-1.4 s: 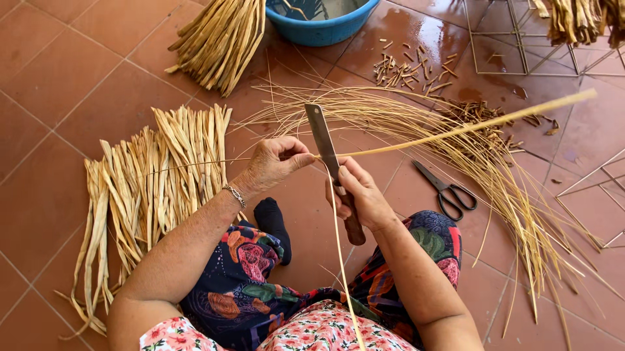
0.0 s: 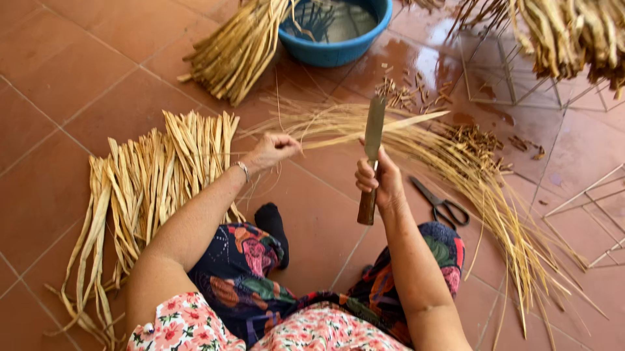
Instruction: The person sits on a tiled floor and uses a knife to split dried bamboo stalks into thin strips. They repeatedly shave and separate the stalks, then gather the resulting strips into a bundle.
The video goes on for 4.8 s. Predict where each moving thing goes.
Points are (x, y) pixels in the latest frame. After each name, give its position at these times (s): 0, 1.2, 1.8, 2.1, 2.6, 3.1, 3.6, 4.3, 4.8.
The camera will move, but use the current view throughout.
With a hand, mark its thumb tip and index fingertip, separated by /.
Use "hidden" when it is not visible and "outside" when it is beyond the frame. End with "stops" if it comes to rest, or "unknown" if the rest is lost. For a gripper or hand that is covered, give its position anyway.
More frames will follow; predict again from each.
wooden-handled knife: (371, 161) hidden (386, 184) (388, 170) (408, 156) (426, 153) (391, 168) (359, 162) (362, 163)
long pale bamboo strip: (342, 138) (424, 284) (340, 188) (337, 182) (330, 166) (325, 157) (334, 149) (332, 151) (325, 154)
left hand: (304, 149)/(305, 150) (312, 258)/(310, 243) (320, 196)/(316, 191) (319, 188)/(316, 183) (307, 170)/(309, 167) (303, 163)/(305, 161) (317, 154)/(316, 152) (317, 157)/(320, 158) (306, 160)/(307, 160)
right hand: (381, 146)/(361, 142) (372, 291)/(336, 300) (407, 180)/(370, 170) (406, 161)/(373, 152) (426, 145)/(399, 138) (445, 142)/(421, 133) (405, 158)/(367, 138) (369, 149)/(347, 147) (369, 148)/(352, 147)

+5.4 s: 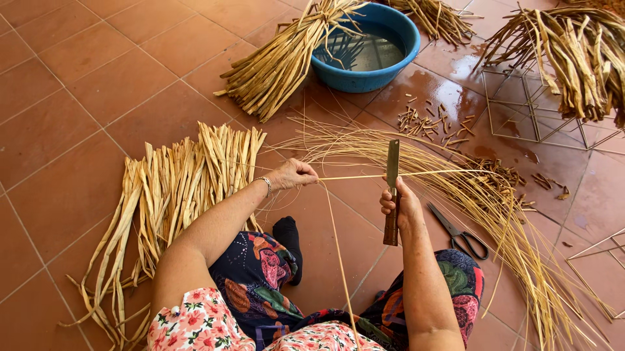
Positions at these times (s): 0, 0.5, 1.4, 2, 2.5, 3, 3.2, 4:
wooden-handled knife: (392, 192) (392, 190) (384, 195) (372, 198) (367, 199) (381, 195) (372, 196) (358, 200)
long pale bamboo strip: (337, 178) (351, 159) (367, 181) (368, 184) (364, 186) stops
left hand: (322, 180)/(321, 181) (327, 170)/(328, 172) (355, 184)/(352, 186) (354, 186)/(349, 189) (351, 187)/(346, 191) (343, 184)/(340, 187) (346, 186)/(344, 189) (345, 185)/(337, 183)
right hand: (399, 174)/(383, 174) (405, 179)/(380, 170) (398, 189)/(369, 179) (386, 190)/(367, 185) (378, 192)/(355, 182) (395, 185)/(362, 178) (384, 187)/(356, 183) (369, 191)/(353, 189)

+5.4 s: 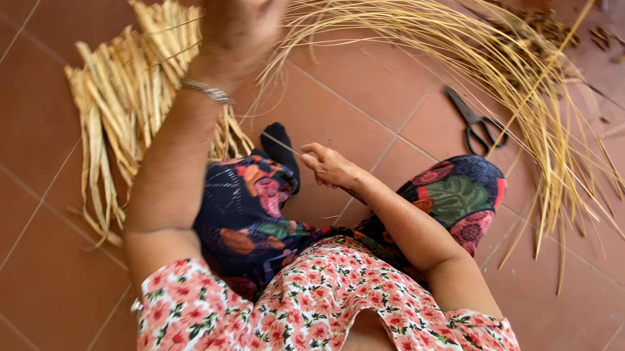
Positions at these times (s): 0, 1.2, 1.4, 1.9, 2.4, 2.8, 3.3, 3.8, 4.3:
wooden-handled knife: (342, 185) (540, 126) (538, 120) (446, 100) (479, 87) (375, 105) (410, 91) (389, 96) (405, 97)
long pale bamboo strip: (278, 142) (404, 137) (398, 143) (311, 41) (304, 58) (228, 116) (232, 111) (225, 124) (221, 110)
thin curved bamboo strip: (537, 83) (407, 82) stops
right hand: (305, 156)/(303, 151) (579, 122)/(539, 122) (578, 113)/(542, 107) (475, 86)/(437, 80) (505, 79)/(475, 57) (394, 95)/(366, 82) (426, 88)/(400, 65) (396, 101)/(376, 83) (423, 90)/(394, 68)

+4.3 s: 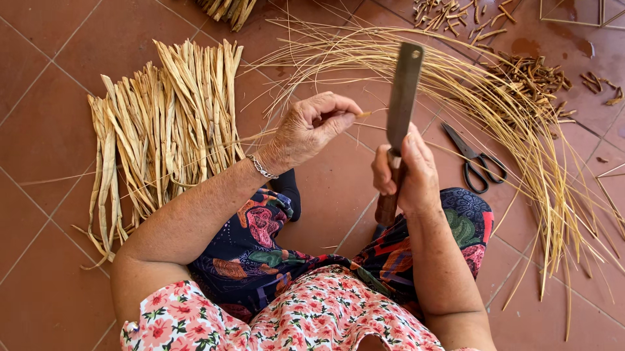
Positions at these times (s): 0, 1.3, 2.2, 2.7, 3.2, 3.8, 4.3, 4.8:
wooden-handled knife: (396, 138) (383, 161) (395, 163) (393, 137) (412, 121) (421, 124) (422, 124) (412, 132)
long pale bamboo strip: (225, 145) (228, 137) (262, 141) (259, 134) (265, 129) (272, 126) (280, 129) (263, 127)
left hand: (351, 119)/(353, 118) (357, 144)/(349, 143) (377, 136)/(374, 134) (392, 117)/(383, 118) (394, 118)/(384, 118) (392, 117)/(383, 118) (391, 118)/(380, 119) (384, 121)/(376, 120)
right hand: (412, 134)/(387, 112) (402, 159)/(364, 138) (416, 141)/(371, 130) (397, 128)/(363, 135) (407, 126)/(384, 143) (416, 124)/(401, 148) (418, 124)/(409, 154) (431, 118)/(412, 154)

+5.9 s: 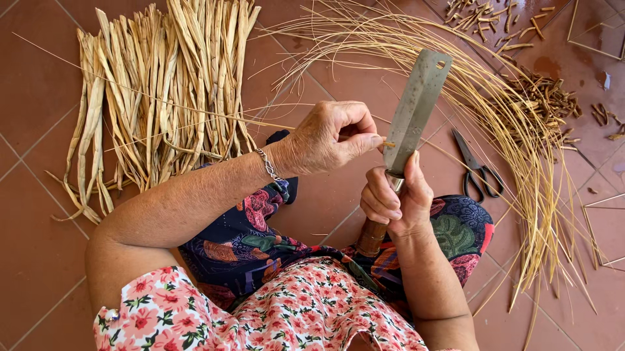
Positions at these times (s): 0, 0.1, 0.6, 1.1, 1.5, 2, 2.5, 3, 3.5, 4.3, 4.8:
wooden-handled knife: (398, 161) (397, 161) (398, 157) (392, 155) (397, 147) (387, 148) (395, 144) (413, 148) (401, 189) (438, 215) (468, 235)
long pale bamboo strip: (239, 121) (240, 120) (242, 117) (244, 130) (245, 119) (245, 118) (244, 118) (246, 121) (286, 106) (247, 167) (367, 233)
left hand: (377, 141)/(365, 139) (377, 140)/(365, 139) (372, 136)/(362, 135) (371, 137)/(361, 137) (378, 137)/(364, 130) (378, 146)/(356, 146) (354, 134)/(343, 142) (356, 129)/(355, 127) (364, 165)/(371, 164) (321, 279)/(327, 276) (354, 228)/(346, 216)
right hand: (420, 155)/(384, 143) (419, 154)/(384, 145) (421, 151)/(381, 136) (413, 147)/(378, 136) (418, 147)/(390, 133) (408, 149)/(375, 142) (417, 140)/(385, 133) (435, 140)/(394, 118) (424, 193)/(377, 180) (413, 318)/(369, 327) (490, 250)/(444, 219)

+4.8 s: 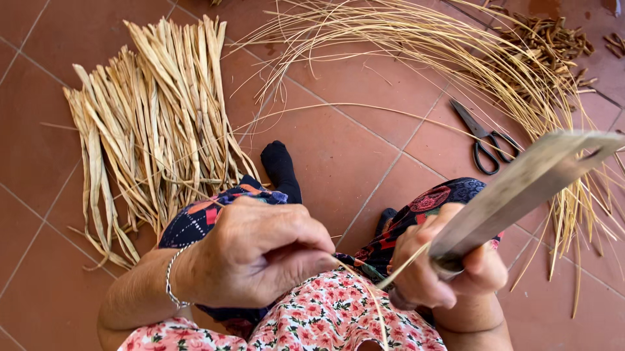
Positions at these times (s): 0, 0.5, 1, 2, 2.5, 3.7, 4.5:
wooden-handled knife: (459, 249) (455, 162) (442, 124) (424, 102) (445, 102) (357, 140) (366, 126)
long pale bamboo strip: (347, 267) (349, 223) (333, 183) (311, 146) (292, 125) (324, 124) (318, 108)
left hand: (331, 265)/(320, 253) (323, 224)/(308, 219) (310, 190)/(301, 186) (295, 159)/(294, 155) (276, 137)/(274, 133) (313, 127)/(315, 126) (291, 117)/(292, 116)
right hand: (487, 260)/(428, 236) (486, 155)/(432, 141) (468, 113)/(430, 109) (446, 86)/(421, 80) (471, 87)/(445, 76) (371, 122)/(343, 120) (376, 109)/(349, 99)

